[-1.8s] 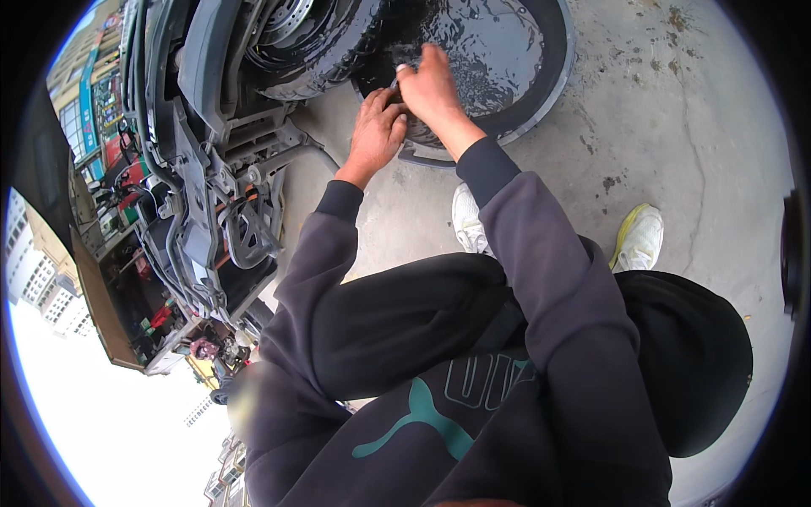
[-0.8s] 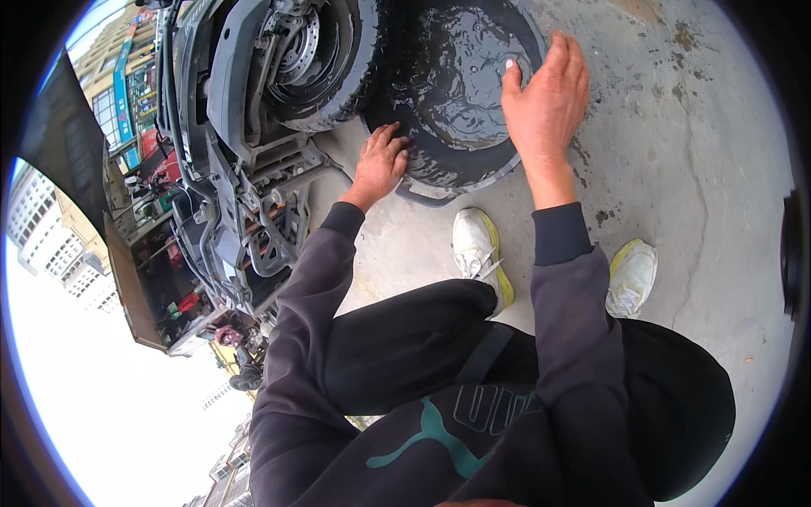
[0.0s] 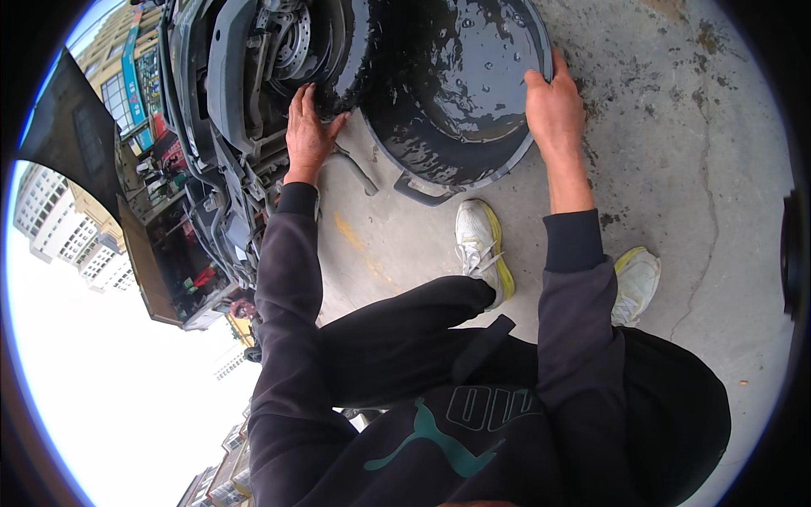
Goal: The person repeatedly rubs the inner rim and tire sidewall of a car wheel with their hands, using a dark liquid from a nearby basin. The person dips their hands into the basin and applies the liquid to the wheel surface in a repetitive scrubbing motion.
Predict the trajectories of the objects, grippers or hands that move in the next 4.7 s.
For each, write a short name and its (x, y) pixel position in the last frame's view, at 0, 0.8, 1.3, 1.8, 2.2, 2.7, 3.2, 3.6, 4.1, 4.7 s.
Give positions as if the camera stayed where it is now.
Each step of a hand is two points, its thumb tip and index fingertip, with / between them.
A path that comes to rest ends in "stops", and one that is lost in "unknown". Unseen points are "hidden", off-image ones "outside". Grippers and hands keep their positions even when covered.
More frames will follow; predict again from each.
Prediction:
black plastic water basin: (456, 81) (453, 78) (458, 75) (458, 79) (465, 80) (460, 83) (463, 77) (465, 70) (451, 63) (455, 75)
left hand: (348, 113)/(314, 83) (381, 69)/(332, 58) (390, 106)/(368, 86) (444, 209)/(440, 166) (445, 200)/(443, 164) (449, 207)/(442, 164) (446, 203)/(441, 159) (442, 201)/(433, 160) (436, 197)/(429, 155) (451, 204)/(441, 160)
right hand: (530, 68)/(545, 46) (521, 69)/(547, 48) (529, 66)/(552, 50) (492, 56)/(512, 55) (340, 80)/(351, 54) (501, 48)/(509, 49) (486, 56)/(514, 45) (389, 83)/(397, 64) (399, 58)/(386, 71) (489, 41)/(470, 45)

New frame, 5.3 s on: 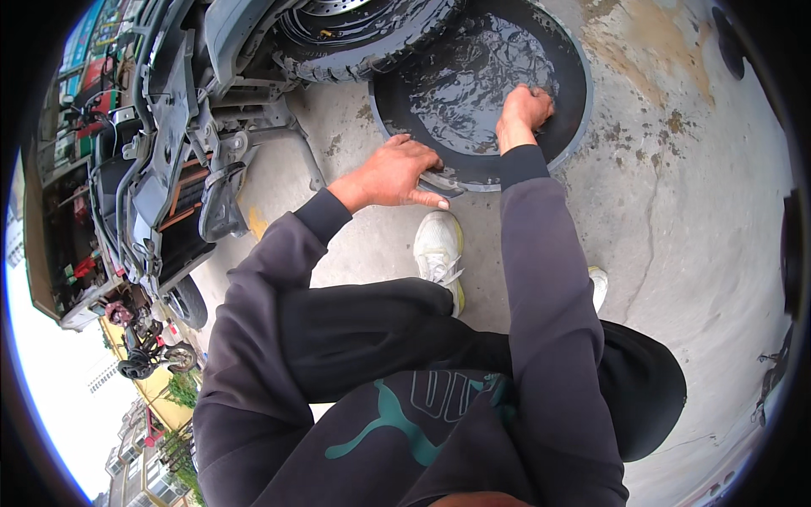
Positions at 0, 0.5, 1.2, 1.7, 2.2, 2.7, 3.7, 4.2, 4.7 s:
black plastic water basin: (479, 89) (488, 91) (488, 88) (474, 81) (475, 71) (478, 68) (483, 73) stops
scooter wheel with black tire: (359, 20) (359, 20) (373, 1) (365, 2) (366, 5) (375, 4) stops
left hand: (448, 211)/(443, 166) (438, 206)/(438, 163) (380, 74)/(359, 28) (383, 77)/(361, 32) (453, 18)/outside (448, 182)/(439, 147) (459, 173)/(457, 152) (447, 178)/(447, 161) (448, 177)/(447, 159)
right hand: (530, 81)/(532, 81) (411, 75)/(432, 39) (553, 113)/(555, 102) (540, 108)/(553, 95) (528, 96)/(547, 88) (489, 61)/(498, 56) (520, 69)/(531, 75) (418, 41)/(454, 15) (455, 19)/(456, 6)

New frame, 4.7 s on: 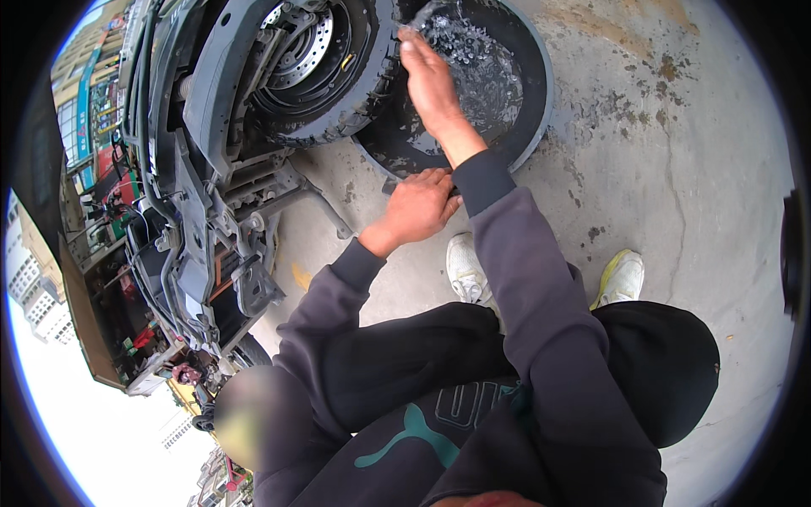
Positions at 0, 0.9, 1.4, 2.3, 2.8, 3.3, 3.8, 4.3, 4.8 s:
left hand: (453, 203)/(448, 184) (462, 199)/(457, 177) (454, 204)/(453, 181) (460, 204)/(461, 180) (431, 177)/(425, 158) (342, 139)/(307, 103) (341, 141)/(309, 105) (365, 117)/(329, 89) (395, 75)/(348, 60)
right hand: (402, 49)/(401, 32) (494, 75)/(492, 79) (373, 110)/(382, 69) (381, 140)/(377, 97) (519, 90)/(517, 89) (503, 107)/(515, 92) (504, 99)/(512, 91) (507, 96)/(519, 90) (522, 79)/(546, 71)

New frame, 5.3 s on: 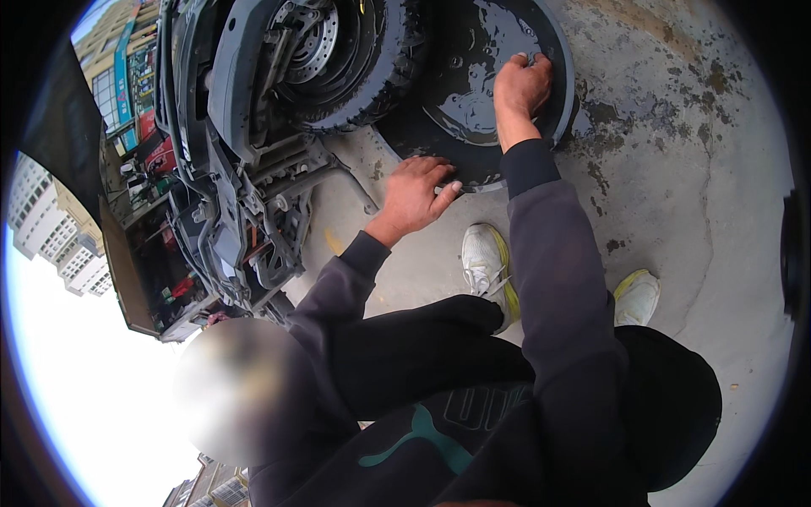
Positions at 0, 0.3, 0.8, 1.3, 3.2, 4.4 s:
right hand: (519, 56)/(536, 58) (411, 52)/(412, 35) (518, 61)/(537, 59) (434, 62)/(467, 36) (470, 71)/(480, 73) (509, 71)/(525, 66)

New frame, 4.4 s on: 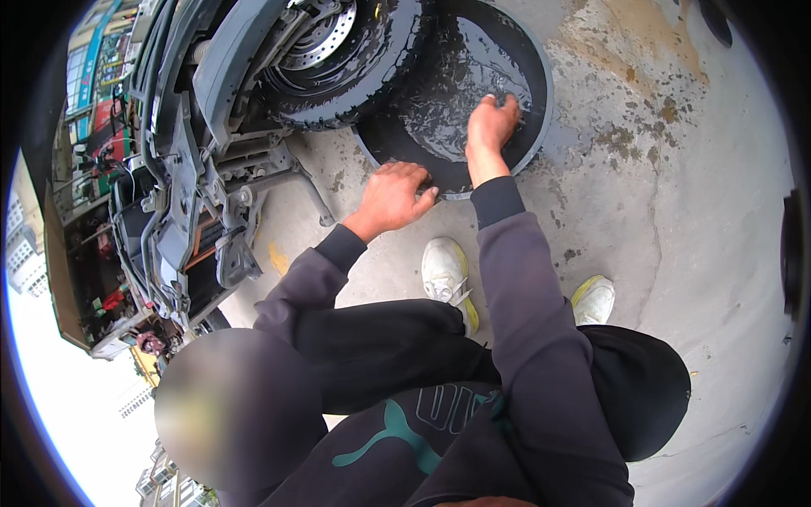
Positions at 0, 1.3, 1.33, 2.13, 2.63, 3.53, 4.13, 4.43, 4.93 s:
black plastic water basin: (454, 96) (443, 111) (443, 112) (446, 108) (453, 100) (456, 95) (454, 88) stops
left hand: (431, 192)/(424, 179) (418, 202)/(419, 185) (418, 201)/(419, 184) (419, 198)/(419, 182) (417, 185)/(412, 158) (332, 133)/(310, 91) (412, 64)/(358, 56) (417, 55)/(361, 50) (348, 121)/(332, 82)
right hand: (486, 96)/(498, 94) (517, 118)/(531, 91) (517, 118)/(531, 91) (520, 108)/(528, 93) (522, 102)/(526, 91) (527, 92)/(530, 94) (520, 72)/(527, 69) (524, 78)/(532, 70) (497, 68)/(506, 71)

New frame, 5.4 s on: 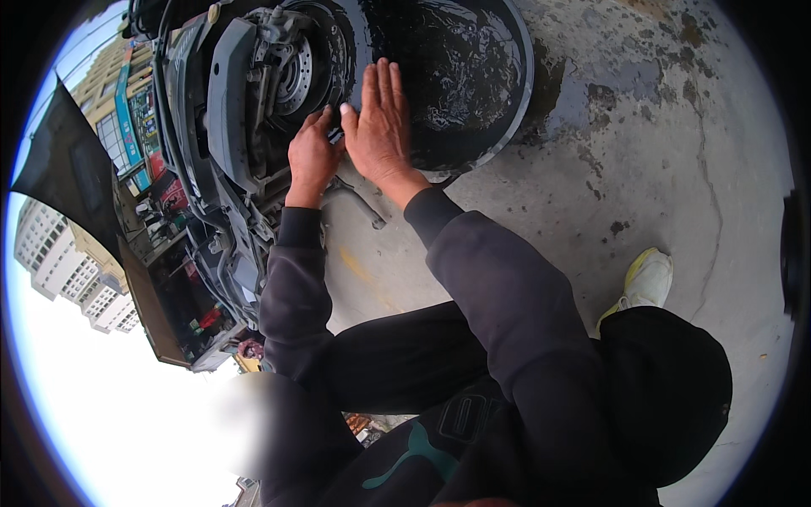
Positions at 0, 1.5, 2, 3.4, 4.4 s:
right hand: (347, 105)/(372, 66) (322, 138)/(359, 107) (473, 55)/(491, 52) (337, 106)/(345, 70) (447, 162)/(448, 152)

